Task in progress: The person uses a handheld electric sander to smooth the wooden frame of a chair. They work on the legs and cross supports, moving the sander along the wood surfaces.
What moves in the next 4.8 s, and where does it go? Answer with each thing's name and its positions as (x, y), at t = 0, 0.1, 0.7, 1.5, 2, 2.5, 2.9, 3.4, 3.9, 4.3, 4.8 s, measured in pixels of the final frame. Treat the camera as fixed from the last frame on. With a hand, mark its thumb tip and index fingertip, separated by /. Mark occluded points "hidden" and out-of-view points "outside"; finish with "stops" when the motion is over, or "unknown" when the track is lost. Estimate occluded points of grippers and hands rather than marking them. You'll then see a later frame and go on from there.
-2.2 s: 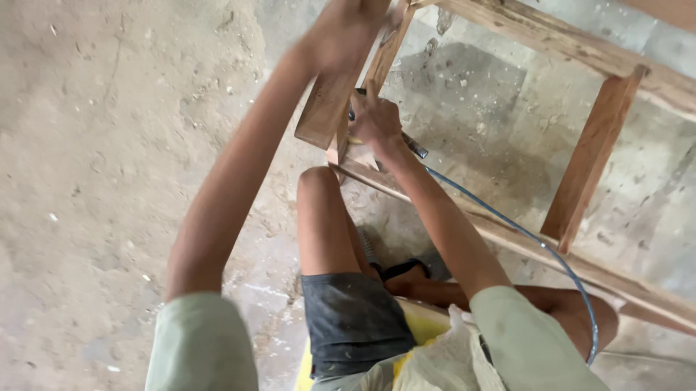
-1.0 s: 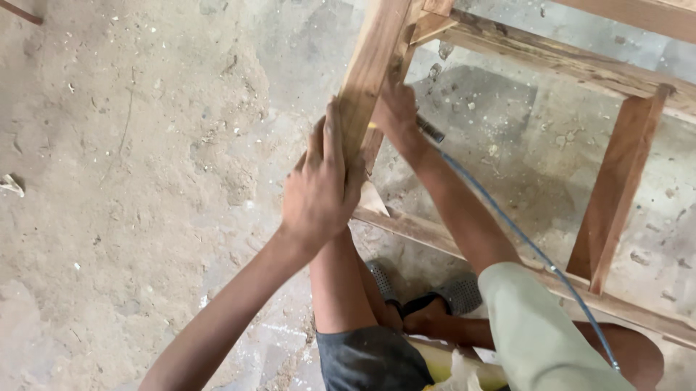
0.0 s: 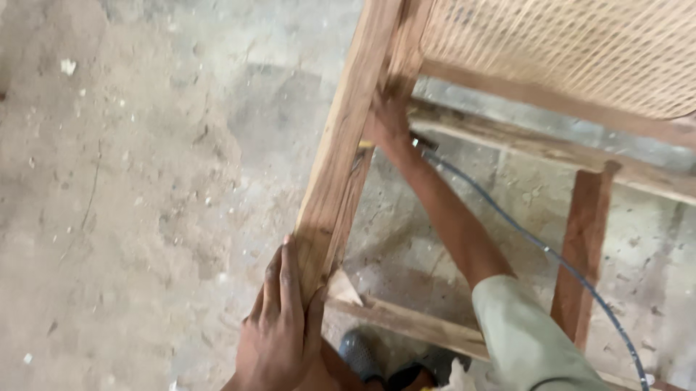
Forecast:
handheld sander with yellow pad and blue hose: (381, 130) (374, 146) (337, 244) (373, 138) (392, 148) (367, 248) (374, 160) (376, 121) (366, 215) (357, 229) (391, 119)
left hand: (317, 294)/(281, 244) (318, 297)/(279, 249) (316, 350)/(280, 290) (338, 296)/(337, 272) (327, 308)/(342, 294) (288, 313)/(313, 296) (307, 323)/(313, 311) (305, 307)/(312, 304) (300, 373)/(312, 352) (308, 311)/(298, 275) (328, 237)/(333, 228)
right hand: (352, 125)/(362, 96) (356, 144)/(356, 110) (321, 248)/(332, 223) (359, 139)/(367, 110) (378, 147)/(383, 122) (346, 241)/(359, 230) (350, 163)/(354, 149) (358, 112)/(359, 92) (349, 214)/(354, 176) (325, 244)/(334, 213) (364, 110)/(368, 96)

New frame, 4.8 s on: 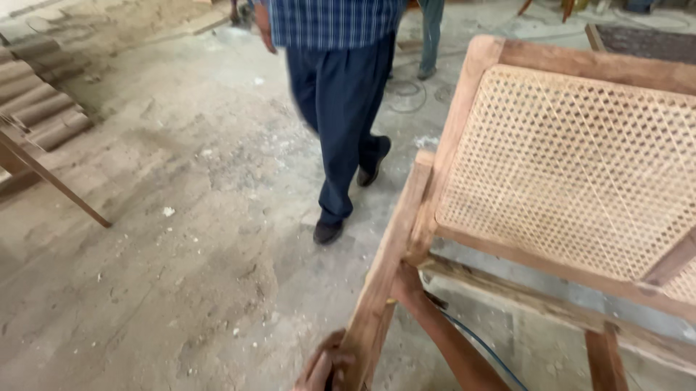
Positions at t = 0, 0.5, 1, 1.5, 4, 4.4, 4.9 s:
handheld sander with yellow pad and blue hose: (400, 290) (388, 319) (373, 354) (373, 357) outside outside outside
left hand: (336, 367)/(342, 360) (335, 344)/(343, 330) (324, 348)/(341, 335) (329, 348)/(344, 331) (361, 371)/(357, 369) outside outside
right hand: (381, 279)/(385, 270) (390, 271)/(394, 256) (357, 350)/(369, 331) (341, 339)/(347, 328) outside/(380, 388) outside outside

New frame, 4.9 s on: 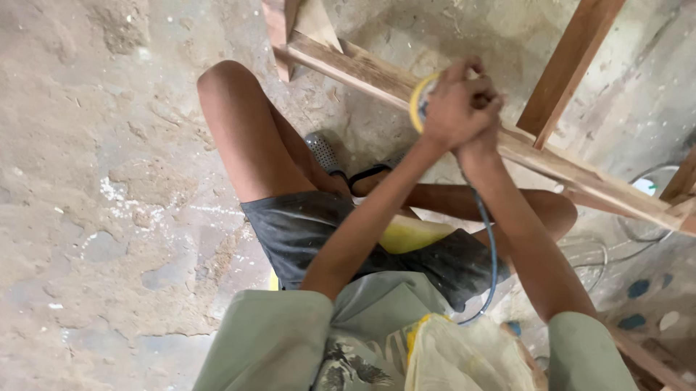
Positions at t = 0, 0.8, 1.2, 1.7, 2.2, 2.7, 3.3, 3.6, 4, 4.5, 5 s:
handheld sander with yellow pad and blue hose: (439, 104) (421, 111) (505, 151) (427, 83) (381, 84) (521, 156) (427, 109) (371, 89) (455, 144) (521, 188) (437, 130)
left hand: (500, 105)/(490, 102) (480, 100)/(466, 99) (565, 157)/(555, 150) (486, 70)/(475, 64) (397, 47)/(381, 43) (572, 155)/(569, 141) (456, 72)/(456, 57) (390, 42)/(395, 30) (492, 119)/(492, 109) (570, 186)/(566, 172) (486, 107)/(479, 95)
right hand: (449, 103)/(456, 86) (422, 103)/(432, 79) (511, 149)/(511, 133) (448, 69)/(444, 63) (360, 62)/(363, 60) (513, 147)/(532, 134) (409, 85)/(417, 83) (351, 61)/(358, 64) (437, 131)/(445, 130) (514, 185)/(541, 164) (432, 123)/(445, 100)

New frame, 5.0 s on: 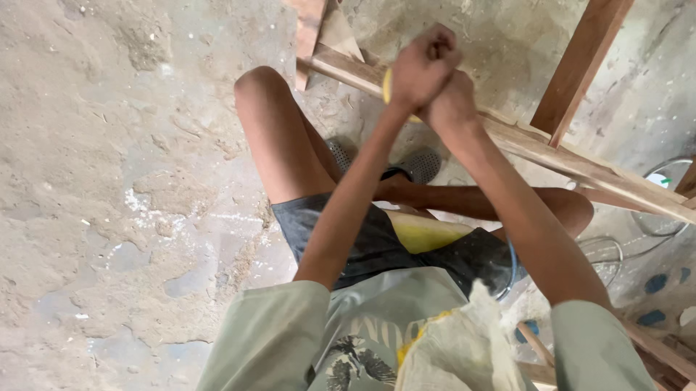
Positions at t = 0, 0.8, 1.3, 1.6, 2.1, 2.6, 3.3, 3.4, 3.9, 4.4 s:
handheld sander with yellow pad and blue hose: (415, 92) (485, 124) (485, 125) (404, 93) (385, 92) (517, 146) (422, 72) (406, 67) (422, 112) (529, 161)
left hand: (458, 59)/(451, 49) (538, 107)/(532, 95) (539, 106)/(534, 94) (443, 59)/(439, 46) (421, 53)/(416, 43) (573, 136)/(564, 125) (460, 33)/(456, 23) (439, 25)/(436, 15) (440, 69)/(443, 67) (581, 155)/(575, 143)
right hand: (412, 88)/(423, 63) (481, 131)/(494, 116) (480, 131)/(493, 106) (407, 93)/(412, 74) (380, 99)/(396, 80) (507, 151)/(525, 130) (416, 65)/(431, 58) (397, 62)/(410, 58) (410, 98)/(418, 100) (528, 161)/(551, 145)

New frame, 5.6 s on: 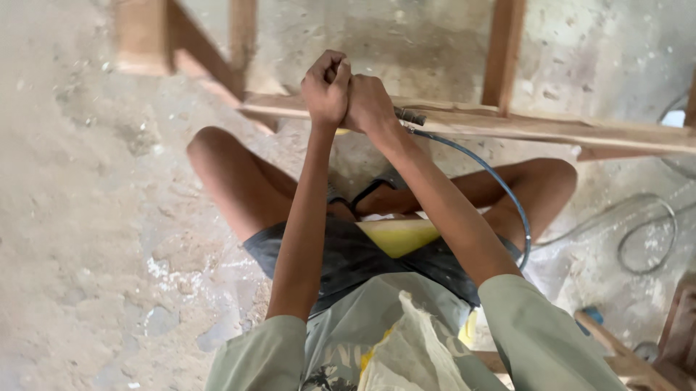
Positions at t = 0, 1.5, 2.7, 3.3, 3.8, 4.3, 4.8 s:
handheld sander with yellow pad and blue hose: (351, 111) (298, 110) (519, 117) (365, 107) (475, 136) (513, 138) (353, 124)
left hand: (343, 63)/(343, 61) (286, 65)/(290, 64) (563, 84)/(561, 75) (364, 59)/(370, 64) (496, 95)/(497, 98) (552, 107)/(551, 105) (348, 76)/(356, 80)
right hand: (340, 110)/(349, 105) (286, 112)/(296, 107) (511, 120)/(525, 104) (354, 102)/(359, 86) (461, 135)/(470, 122) (508, 144)/(520, 117) (352, 121)/(358, 108)

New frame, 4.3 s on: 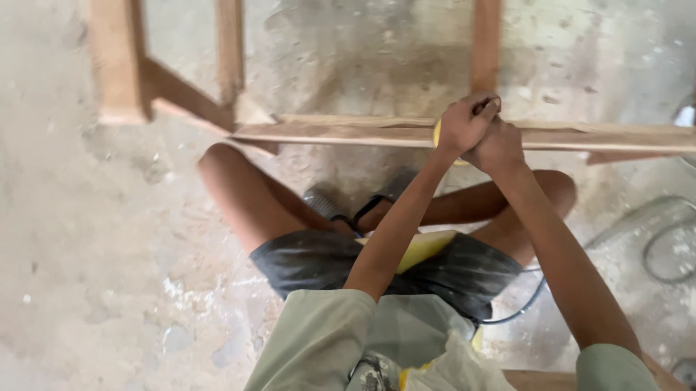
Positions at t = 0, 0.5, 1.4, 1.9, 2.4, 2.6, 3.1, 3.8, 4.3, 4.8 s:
handheld sander with yellow pad and blue hose: (462, 138) (294, 136) (480, 149) (364, 141) (313, 134) (335, 138) (482, 143) (306, 135) (343, 151) (488, 139)
left hand: (493, 103)/(495, 101) (275, 91)/(286, 94) (519, 117)/(518, 110) (364, 96)/(371, 95) (304, 87)/(314, 90) (330, 92)/(338, 91) (515, 105)/(514, 91) (287, 93)/(296, 92) (337, 104)/(345, 110) (521, 102)/(521, 97)
right hand: (459, 144)/(469, 116) (298, 134)/(302, 120) (475, 155)/(488, 131) (369, 146)/(372, 117) (318, 134)/(317, 112) (342, 141)/(348, 127) (480, 149)/(498, 115) (316, 136)/(320, 120) (340, 150)/(343, 130) (484, 146)/(499, 116)

